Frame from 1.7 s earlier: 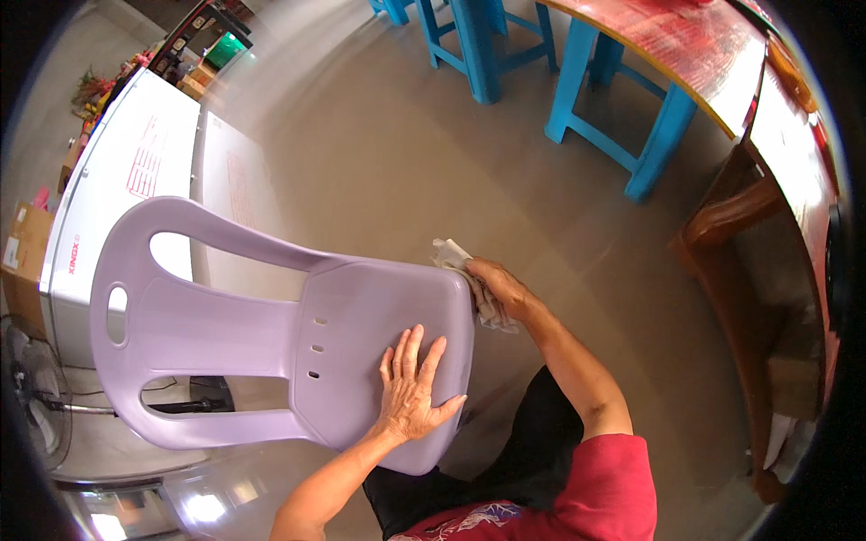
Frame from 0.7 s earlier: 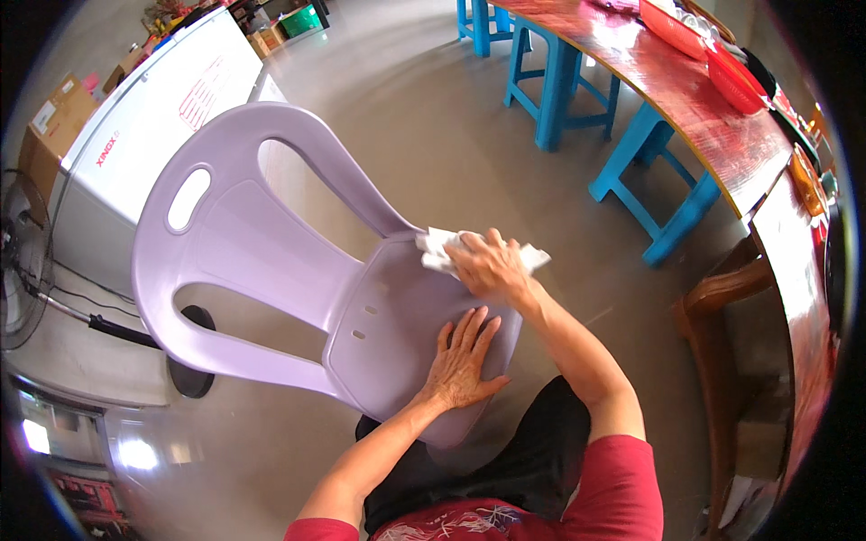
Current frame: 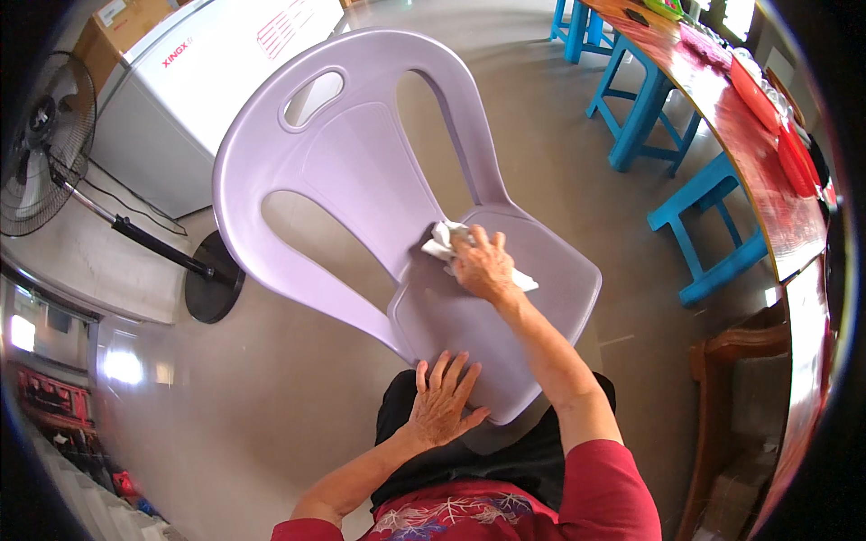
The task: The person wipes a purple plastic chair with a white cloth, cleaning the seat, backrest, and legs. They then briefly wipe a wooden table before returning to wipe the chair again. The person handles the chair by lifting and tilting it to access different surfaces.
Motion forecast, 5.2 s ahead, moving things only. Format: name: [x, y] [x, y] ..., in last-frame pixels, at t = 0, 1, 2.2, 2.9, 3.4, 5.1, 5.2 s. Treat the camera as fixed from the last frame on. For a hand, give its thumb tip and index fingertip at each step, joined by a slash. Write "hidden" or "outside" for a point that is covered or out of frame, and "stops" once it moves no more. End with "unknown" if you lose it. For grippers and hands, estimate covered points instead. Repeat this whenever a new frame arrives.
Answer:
white cloth: [453, 250] [493, 317] [499, 263] [542, 329] [511, 320] [421, 264] [415, 271]
right hand: [461, 263]/[455, 241] [514, 312]/[507, 312] [503, 269]/[491, 250] [561, 340]/[540, 336] [501, 362]/[510, 300] [431, 288]/[420, 256] [426, 298]/[413, 266]

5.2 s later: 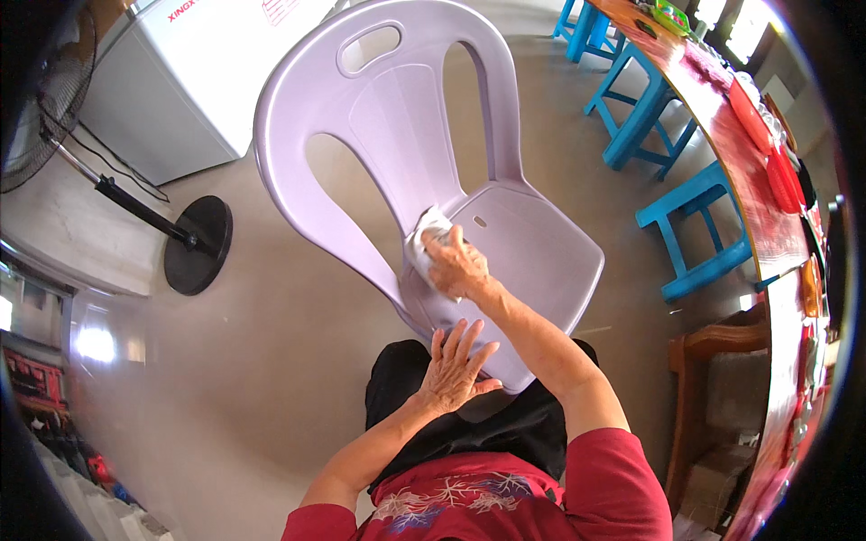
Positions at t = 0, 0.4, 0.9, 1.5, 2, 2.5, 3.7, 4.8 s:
purple plastic chair: [433, 210] [438, 221] [437, 219] [447, 216] [439, 219] [439, 218] [448, 214] [447, 240]
white cloth: [428, 243] [486, 319] [541, 342] [414, 277] [357, 278] [351, 177] [392, 279] [396, 278]
left hand: [500, 384]/[494, 343] [492, 381]/[487, 348] [365, 254]/[358, 232] [376, 264]/[382, 238] [346, 320]/[350, 282] [334, 211]/[339, 163] [402, 291]/[413, 283] [406, 275]/[396, 275]
right hand: [437, 272]/[426, 239] [510, 340]/[485, 318] [550, 371]/[546, 336] [410, 283]/[402, 277] [389, 334]/[370, 285] [402, 328]/[401, 274] [430, 331]/[426, 279] [426, 336]/[426, 294]

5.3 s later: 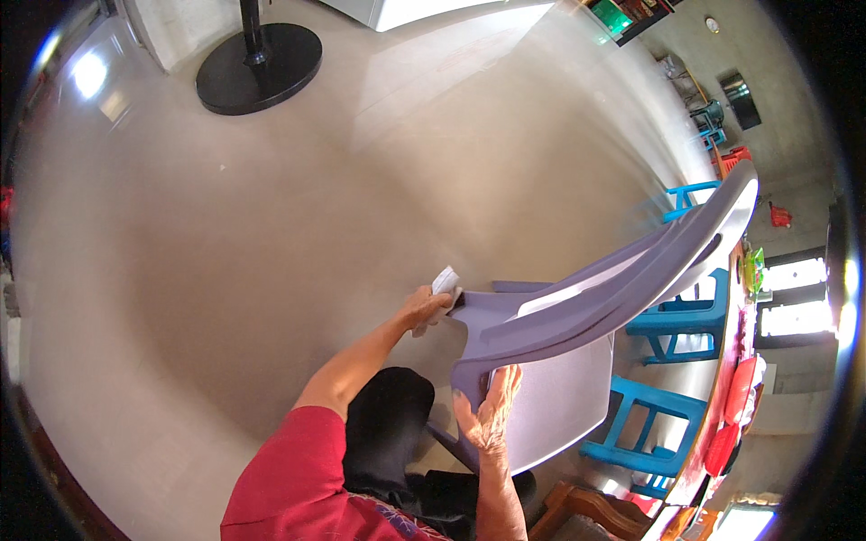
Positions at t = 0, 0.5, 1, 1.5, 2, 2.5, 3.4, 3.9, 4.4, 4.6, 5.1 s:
purple plastic chair: [548, 325] [546, 328] [542, 332] [540, 311] [544, 302] [546, 302] [541, 299] [543, 299] [569, 298] [589, 312] [610, 329]
white cloth: [444, 287] [475, 297] [429, 291] [465, 303] [425, 380] [425, 427] [520, 397] [584, 328] [582, 395] [563, 419] [554, 437]
left hand: [449, 302]/[445, 305] [463, 316]/[470, 298] [430, 302]/[425, 298] [462, 323]/[469, 309] [430, 357]/[443, 375] [425, 428]/[434, 421] [457, 397]/[398, 346] [469, 391]/[418, 335] [453, 345]/[439, 289] [460, 310]/[459, 265] [485, 282]/[494, 242]
right hand: [460, 394]/[493, 353] [461, 396]/[491, 355] [457, 395]/[489, 356] [457, 388]/[494, 343] [458, 377]/[485, 334] [443, 373]/[475, 333] [499, 413]/[530, 394] [575, 349]/[592, 335] [594, 404]/[596, 377] [567, 434]/[579, 408] [569, 448]/[558, 430]

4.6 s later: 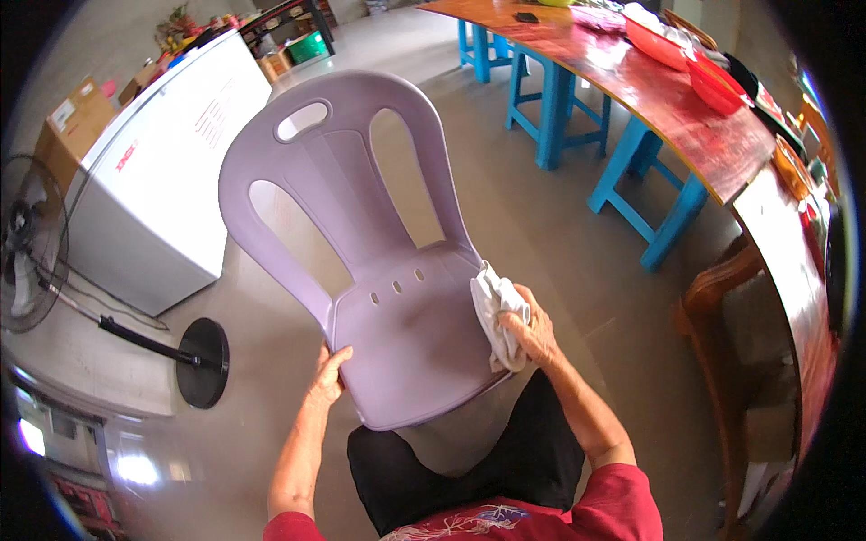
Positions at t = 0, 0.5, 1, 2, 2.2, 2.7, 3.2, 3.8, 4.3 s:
purple plastic chair: [383, 264] [410, 247] [422, 244] [422, 244] [422, 244] [432, 240] [440, 234] stops
white cloth: [498, 314] [524, 326] [513, 305] [469, 328] [528, 296] [487, 258] [473, 302] [463, 283] [465, 252]
left hand: [353, 351]/[342, 330] [349, 323]/[330, 302] [492, 314]/[495, 307] [487, 342]/[468, 305] [458, 305]/[440, 287] [502, 350]/[470, 299] [509, 354]/[474, 302] unknown
right hand: [504, 320]/[512, 287] [541, 317]/[532, 314] [533, 310]/[534, 301] [462, 364]/[481, 317] [522, 311]/[539, 282] [495, 260]/[489, 247] [480, 292]/[484, 287] [464, 279]/[462, 277] [467, 256]/[453, 245]

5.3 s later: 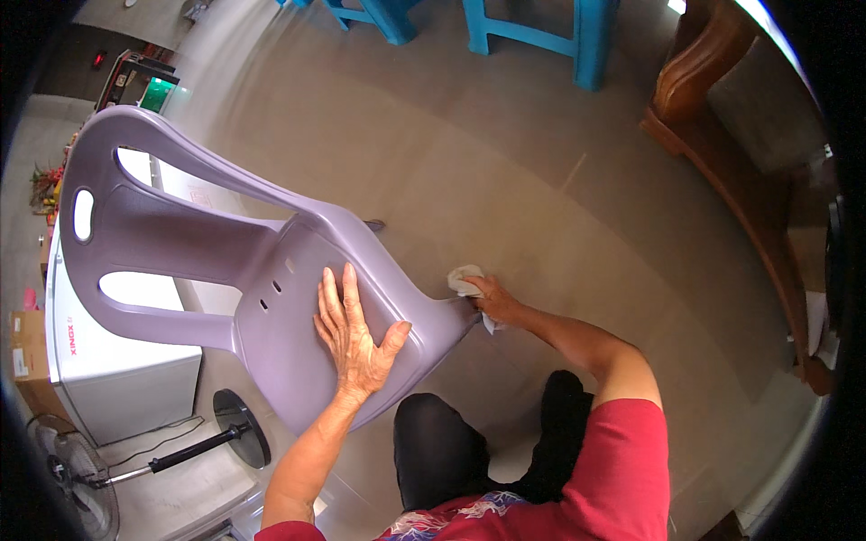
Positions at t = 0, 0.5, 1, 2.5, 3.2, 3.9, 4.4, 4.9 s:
purple plastic chair: [262, 260] [252, 267] [239, 276] [261, 257] [261, 266] [264, 262] [260, 265] [270, 256]
white cloth: [468, 285] [463, 335] [354, 238] [301, 221] [311, 338] [332, 415] [356, 227] [334, 403]
left hand: [414, 328]/[345, 270] [401, 321]/[344, 268] [338, 339]/[308, 288] [293, 389]/[293, 371] [285, 394]/[296, 371] [290, 384]/[298, 367] [288, 385]/[286, 371] [287, 386]/[296, 369]
right hand: [475, 304]/[461, 278] [464, 332]/[461, 296] [336, 285]/[331, 269] [310, 251]/[288, 236] [333, 348]/[305, 335] [365, 425]/[326, 416] [338, 251]/[311, 228] [360, 408]/[322, 411]

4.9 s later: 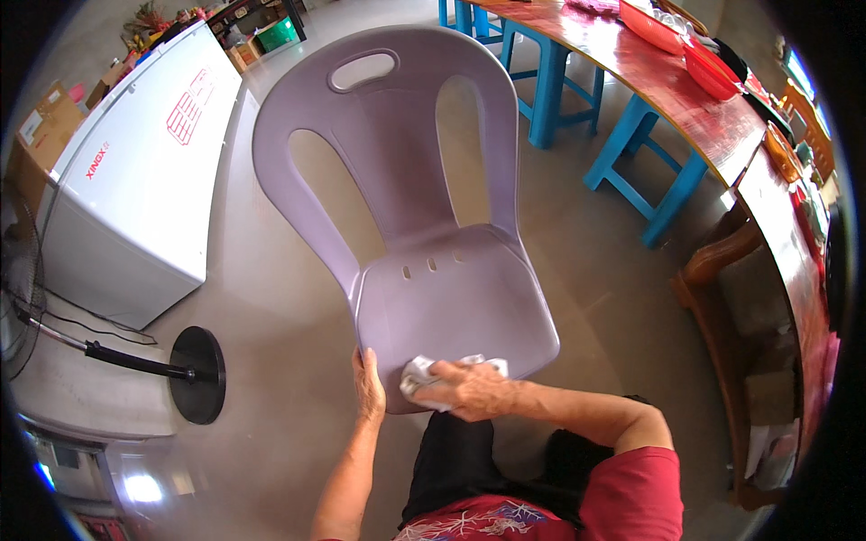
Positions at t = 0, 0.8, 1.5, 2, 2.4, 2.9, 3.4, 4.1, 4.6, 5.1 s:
purple plastic chair: [422, 239] [428, 235] [517, 173] [452, 327] [397, 344] [408, 309] [429, 303] [424, 284] [395, 263] [383, 240]
white cloth: [430, 379] [478, 119] [559, 311] [502, 406] [524, 260] [500, 306] [512, 362] [467, 523] [480, 457] [370, 368]
left hand: [367, 351]/[366, 343] [375, 355]/[363, 346] [46, 411]/[263, 273] outside/[229, 521] outside/[190, 513] outside/[211, 483] outside/[235, 481] [208, 527]/[256, 458] [209, 530]/[250, 454] outside/[259, 473]
right hand: [450, 391]/[417, 382] [491, 120]/[488, 106] [569, 383]/[580, 347] [523, 452]/[510, 411] [537, 278]/[529, 246] [512, 333]/[498, 297] [520, 370]/[517, 355] outside/[461, 532] [491, 468]/[500, 431] [398, 416]/[381, 347]

